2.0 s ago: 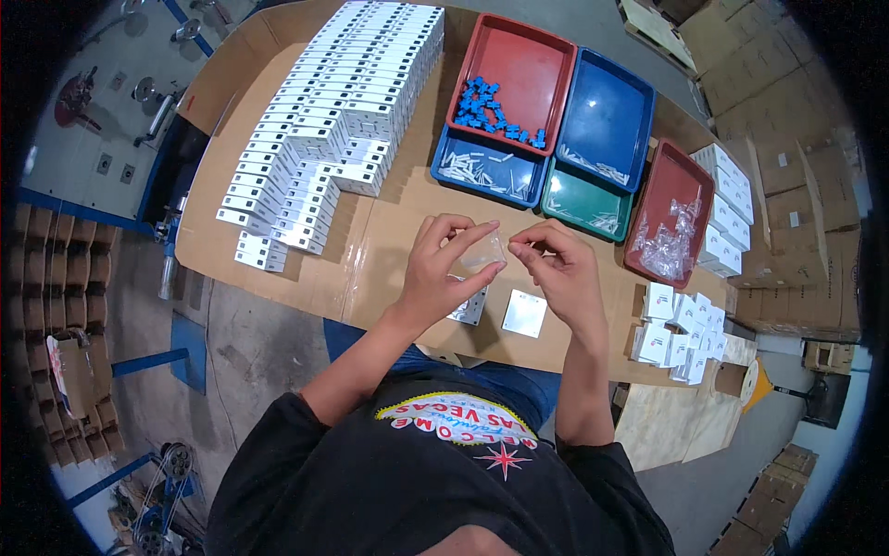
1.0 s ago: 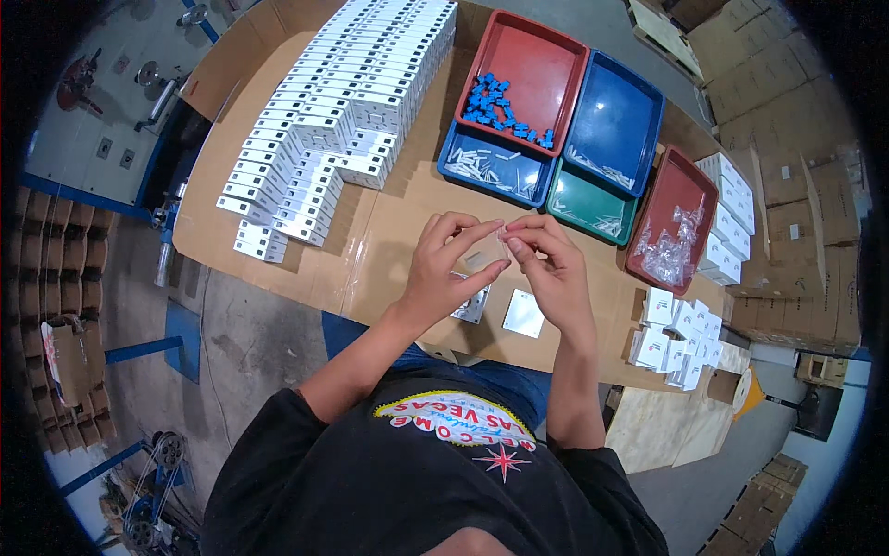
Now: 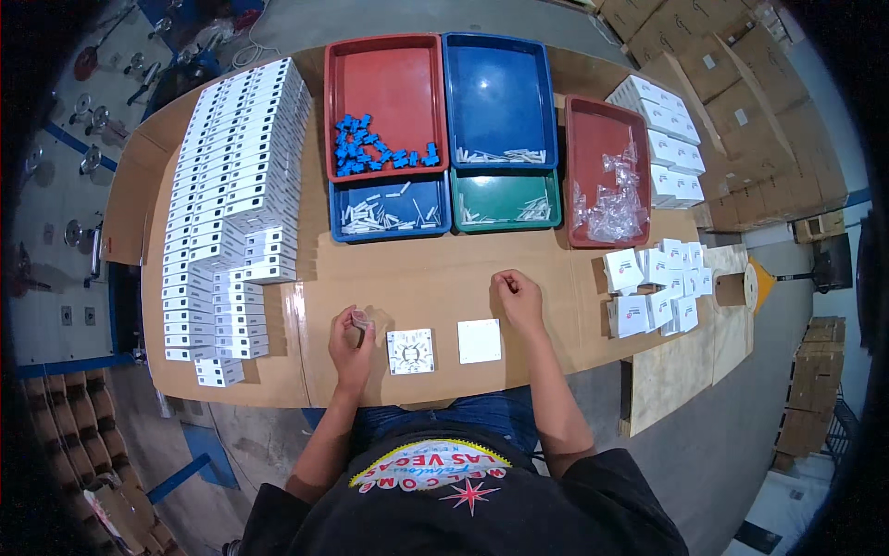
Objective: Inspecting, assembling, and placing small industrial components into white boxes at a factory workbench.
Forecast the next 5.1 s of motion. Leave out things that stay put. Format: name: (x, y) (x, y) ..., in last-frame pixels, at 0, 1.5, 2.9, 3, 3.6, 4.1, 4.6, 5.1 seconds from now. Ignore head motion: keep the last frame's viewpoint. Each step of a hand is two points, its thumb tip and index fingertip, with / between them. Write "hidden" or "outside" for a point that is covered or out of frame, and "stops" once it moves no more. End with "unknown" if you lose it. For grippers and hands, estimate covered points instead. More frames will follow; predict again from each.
small clear plastic bag: (360, 321) (356, 323) (401, 315) (402, 314) (371, 317) stops
thin white stick: hidden (542, 204) (411, 310) (413, 308) hidden hidden hidden hidden
small white wall plug: hidden hidden hidden hidden hidden hidden (401, 197) (423, 261)
left hand: (370, 325)/(355, 307) (365, 326)/(351, 308) (416, 325)/(401, 288) (415, 323)/(400, 287) (380, 322)/(362, 303) (385, 324)/(366, 304) (385, 325)/(367, 306) (387, 320)/(367, 297)
right hand: (499, 281)/(496, 280) (547, 205)/(544, 206) (423, 312)/(415, 308) (423, 310)/(416, 306) (429, 265)/(429, 261) (393, 217)/(393, 207) (406, 202)/(411, 197) (426, 257)/(421, 252)

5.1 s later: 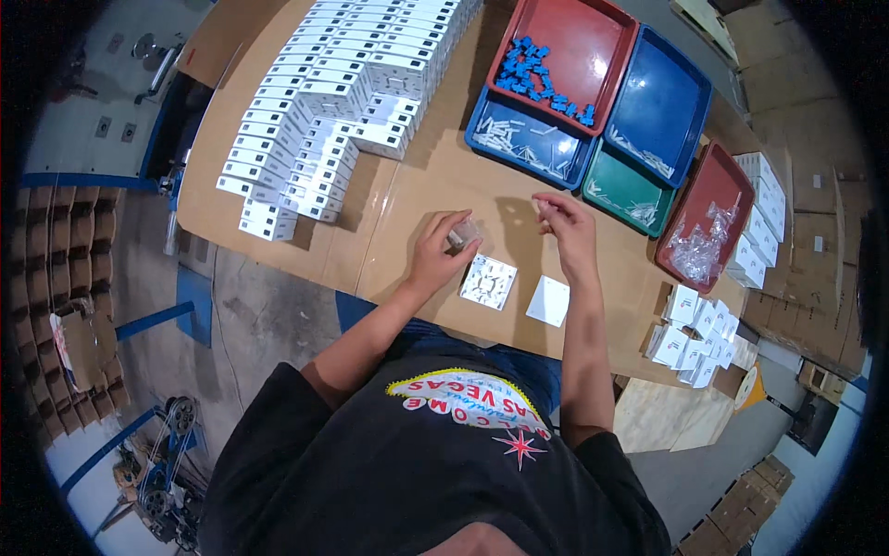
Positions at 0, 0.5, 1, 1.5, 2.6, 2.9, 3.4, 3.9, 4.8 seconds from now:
small clear plastic bag: (464, 234) (506, 240) (507, 246) (537, 240) (455, 221) (456, 223) (455, 224) (508, 242) (526, 256)
small white wall plug: (535, 206) (533, 240) hidden hidden hidden hidden hidden hidden hidden
thin white stick: hidden hidden hidden hidden hidden hidden (649, 212) (566, 250) hidden
left hand: (474, 243)/(467, 213) (515, 257)/(515, 219) (523, 263)/(522, 219) (528, 271)/(520, 213) (460, 231)/(459, 204) (463, 231)/(458, 203) (464, 232)/(460, 206) (520, 253)/(521, 218) (534, 269)/(541, 234)
right hand: (541, 204)/(537, 196) (540, 246)/(539, 238) (531, 255)/(530, 246) (546, 254)/(542, 246) (637, 226)/(637, 220) (638, 214)/(634, 207) (649, 226)/(651, 221) (579, 261)/(580, 255) (545, 263)/(549, 257)

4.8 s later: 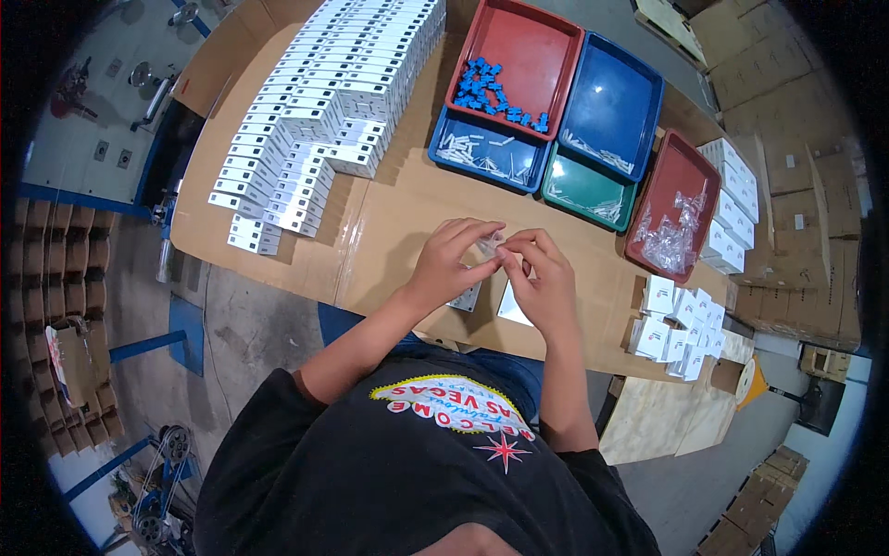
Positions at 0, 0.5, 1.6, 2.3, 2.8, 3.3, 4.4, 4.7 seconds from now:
small clear plastic bag: (488, 249) (493, 244) (505, 226) stops
left hand: (497, 262)/(500, 226) (489, 235)/(493, 227) (497, 217)/(502, 202) stops
right hand: (505, 252)/(509, 248) (520, 252)/(517, 243) (526, 226)/(527, 217) (522, 220)/(524, 217) (521, 223)/(523, 221) (515, 229)/(517, 225) (523, 223)/(525, 221) (519, 221)/(520, 220)

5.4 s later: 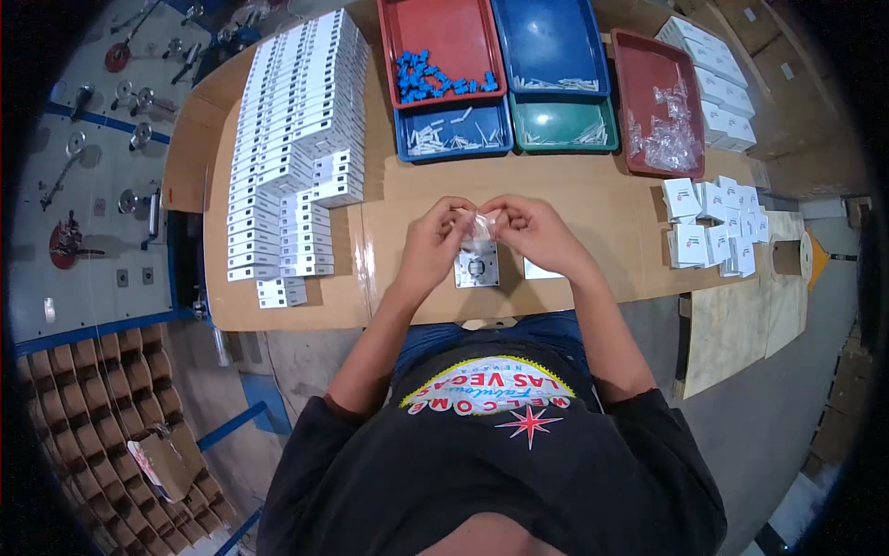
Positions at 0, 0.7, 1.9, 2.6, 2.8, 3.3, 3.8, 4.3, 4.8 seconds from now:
small clear plastic bag: (481, 231) (481, 298) (480, 274) (482, 274) (484, 276) (486, 276) (489, 255) stops
white square box base: (476, 265) (476, 265) (476, 265) (476, 265) (476, 265) (476, 265) (487, 250) stops
left hand: (469, 220)/(472, 216) (477, 312)/(477, 294) (468, 279)/(465, 273) (469, 288)/(467, 277) (470, 297)/(468, 281) (470, 298)/(471, 280) (475, 281)/(460, 237) (485, 278)/(467, 231) (486, 277)/(467, 232)
right hand: (494, 228)/(483, 221) (498, 303)/(496, 296) (496, 284)/(493, 275) (503, 286)/(497, 275) (503, 292)/(498, 278) (506, 293)/(502, 279) (512, 275)/(511, 264) (503, 165)/(500, 152) (439, 84)/(448, 72)

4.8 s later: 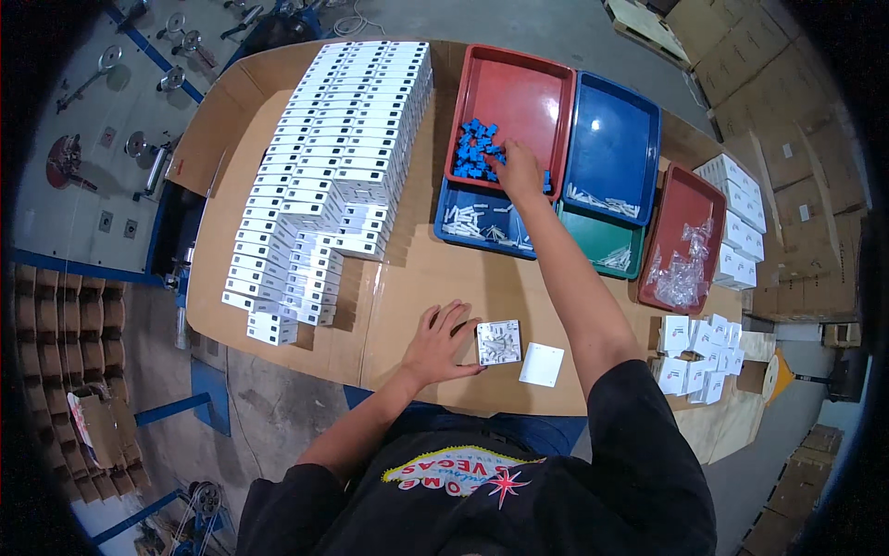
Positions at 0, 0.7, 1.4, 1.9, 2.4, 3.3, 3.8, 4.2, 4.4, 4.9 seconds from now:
white square box lid: (542, 364) (542, 364) (542, 364) (542, 364) (542, 364) (542, 364) (542, 364) (540, 365) (556, 366) (574, 352)
blue plastic connector: hidden (549, 249) (502, 323) (486, 328) stops
left hand: (481, 366)/(476, 319) (479, 367)/(474, 322) (479, 365)/(479, 318) (478, 363)/(478, 316) (479, 363)/(476, 317) (476, 362)/(477, 317) (479, 361)/(479, 314) (478, 362)/(478, 314) (485, 362)/(483, 315) (486, 347)/(493, 314)
right hand: (492, 158)/(505, 149) (562, 253)/(551, 229) (500, 335)/(502, 315) (488, 338)/(484, 319) (487, 338)/(482, 320) (479, 352)/(483, 320) (510, 345)/(522, 314) (546, 364)/(562, 367) (560, 360)/(563, 360) (604, 353)/(571, 322)

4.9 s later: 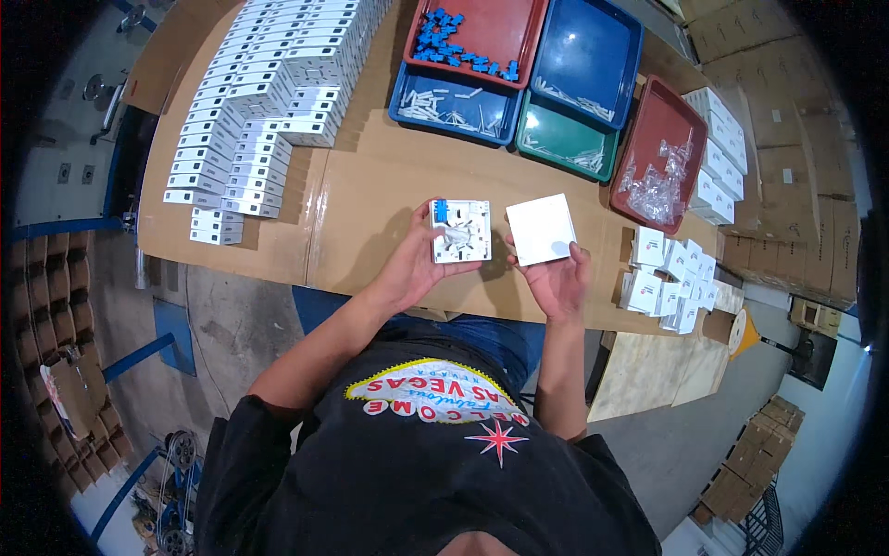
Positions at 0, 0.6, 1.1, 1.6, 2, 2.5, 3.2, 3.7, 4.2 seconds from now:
white square box base: (461, 231) (467, 222) (461, 223) (461, 217) (461, 219) (462, 223) (425, 275) (433, 283) (432, 279)
white square box lid: (542, 229) (530, 249) (449, 225) (410, 213) (421, 206) (477, 199) (457, 275) (455, 283) (461, 288)
blue plastic connector: (440, 211) (453, 197) (462, 199) (454, 196) (446, 194) (436, 191) (376, 233) (391, 225) (384, 223)
left hand: (441, 230)/(450, 199) (436, 195)/(474, 183) (440, 199)/(483, 194) (446, 203)/(492, 208) (455, 211)/(489, 212) (451, 247)/(454, 213) (396, 307)/(402, 266) (393, 310)/(418, 270) (396, 308)/(411, 255)
right hand: (575, 246)/(538, 213) (574, 299)/(544, 198) (466, 279)/(498, 193) (456, 273)/(483, 190) (458, 274)/(485, 191) (472, 268)/(509, 224) (420, 338)/(465, 319) (407, 343)/(474, 334) (419, 325)/(476, 330)

